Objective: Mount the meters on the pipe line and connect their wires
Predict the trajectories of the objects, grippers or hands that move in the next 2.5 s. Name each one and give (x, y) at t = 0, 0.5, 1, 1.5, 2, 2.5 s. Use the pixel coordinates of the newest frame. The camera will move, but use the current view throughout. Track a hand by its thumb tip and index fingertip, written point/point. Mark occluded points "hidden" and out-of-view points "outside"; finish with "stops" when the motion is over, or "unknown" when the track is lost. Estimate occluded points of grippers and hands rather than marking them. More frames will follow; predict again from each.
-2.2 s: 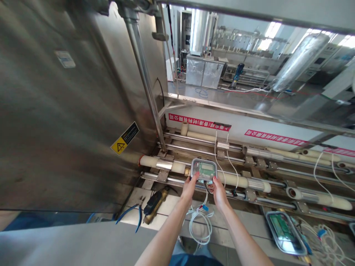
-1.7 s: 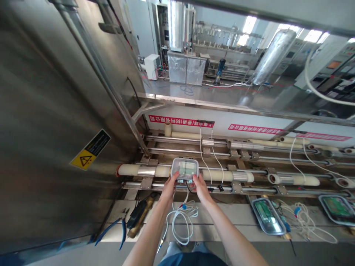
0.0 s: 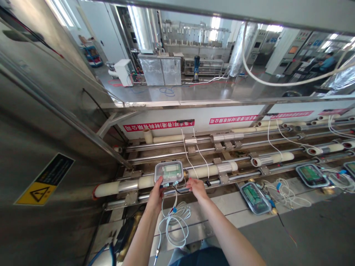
left hand: (162, 178)/(164, 177) (160, 178)/(163, 177) (161, 178)/(164, 177) (161, 179)/(163, 187) (167, 180)/(173, 180) (167, 180)/(173, 181)
right hand: (191, 177)/(188, 183) (233, 164)/(235, 166) (183, 180)/(180, 184) (176, 182)/(179, 176) (205, 168)/(208, 162) (229, 162)/(231, 164)

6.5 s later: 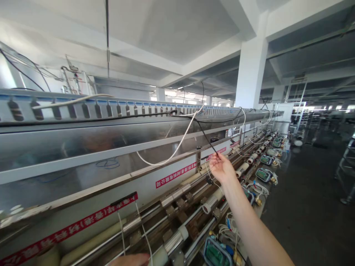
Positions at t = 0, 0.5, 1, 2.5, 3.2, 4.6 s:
clear-cased meter with coiled cable: (217, 253) (217, 253) (223, 246) (203, 203) (202, 202) hidden
black cable with probe head: (206, 137) (178, 151) stops
right hand: (217, 154)/(218, 154) (211, 185)/(210, 190) (220, 231)/(217, 225) (208, 200)/(206, 204) (209, 201)/(207, 205) (228, 183)/(228, 186)

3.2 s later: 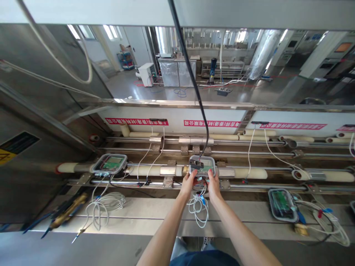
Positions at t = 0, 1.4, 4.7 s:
clear-cased meter with coiled cable: (202, 166) hidden (194, 163)
cream pipe section with steel clamp: (242, 172) (225, 172) (339, 190)
right hand: (210, 170)/(209, 170) (260, 172)/(258, 174) outside

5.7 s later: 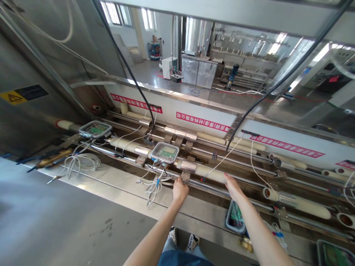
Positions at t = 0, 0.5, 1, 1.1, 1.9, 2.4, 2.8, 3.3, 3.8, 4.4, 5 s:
clear-cased meter with coiled cable: (236, 217) (236, 217) (240, 210) (242, 200) (249, 176) (247, 176) (247, 175) (247, 175) (247, 175) (246, 176) (245, 172)
cream pipe section with steel clamp: (297, 202) (297, 202) (297, 202) (297, 202) (297, 202) (290, 199) (278, 194) (295, 197) (288, 195) (284, 194) (282, 190)
left hand: (184, 187)/(182, 178) (192, 189)/(190, 181) (220, 228)/(224, 227) (231, 228)/(233, 225) (242, 179)/(241, 182) (240, 180)/(241, 181) (240, 179)/(241, 180) (239, 180)/(241, 180) (240, 180)/(240, 180) (239, 181)/(240, 181) (240, 195)/(232, 193)

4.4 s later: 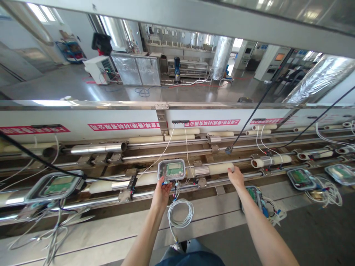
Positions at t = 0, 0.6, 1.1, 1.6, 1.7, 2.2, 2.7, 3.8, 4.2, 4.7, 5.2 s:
clear-cased meter with coiled cable: (252, 198) (252, 198) (253, 197) (253, 160) (253, 158) (246, 158) (242, 158) (238, 155) stops
clear-cased meter with coiled cable: (302, 179) (302, 179) (302, 179) (302, 179) (302, 179) (302, 179) (302, 179) (302, 179) (297, 174) (303, 165) (306, 150)
left hand: (163, 179)/(164, 178) (159, 195)/(156, 195) (231, 202)/(228, 205) (259, 166)/(254, 170) (258, 163)/(254, 167) (249, 162)/(245, 164) (245, 162)/(240, 164) (290, 191)/(285, 196) (318, 190)/(314, 194) (321, 175)/(316, 180) (311, 166)/(305, 169)
right hand: (230, 169)/(233, 169) (253, 187)/(255, 189) (259, 187)/(261, 189) (266, 160)/(260, 161) (265, 158)/(261, 159) (257, 160)/(252, 161) (289, 156)/(293, 155) unknown

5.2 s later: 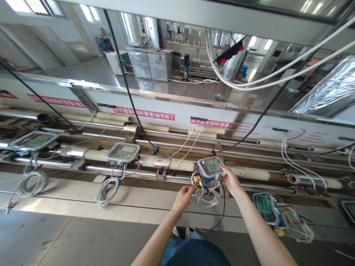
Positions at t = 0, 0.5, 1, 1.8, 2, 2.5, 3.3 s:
cream pipe section with steel clamp: (248, 172) (248, 172) (248, 172) (248, 172) (248, 172) (243, 171) (239, 170)
left hand: (194, 188)/(193, 190) (192, 190)/(194, 196) (198, 197)/(202, 194) (203, 166)/(205, 171) (202, 165)/(203, 167) (202, 165)/(202, 167) (219, 191)/(215, 195)
right hand: (222, 168)/(220, 170) (223, 173)/(222, 176) (225, 169)/(225, 170) (218, 165)/(216, 167) (219, 167)/(217, 167) (269, 172)/(268, 173) (265, 192)/(272, 192)

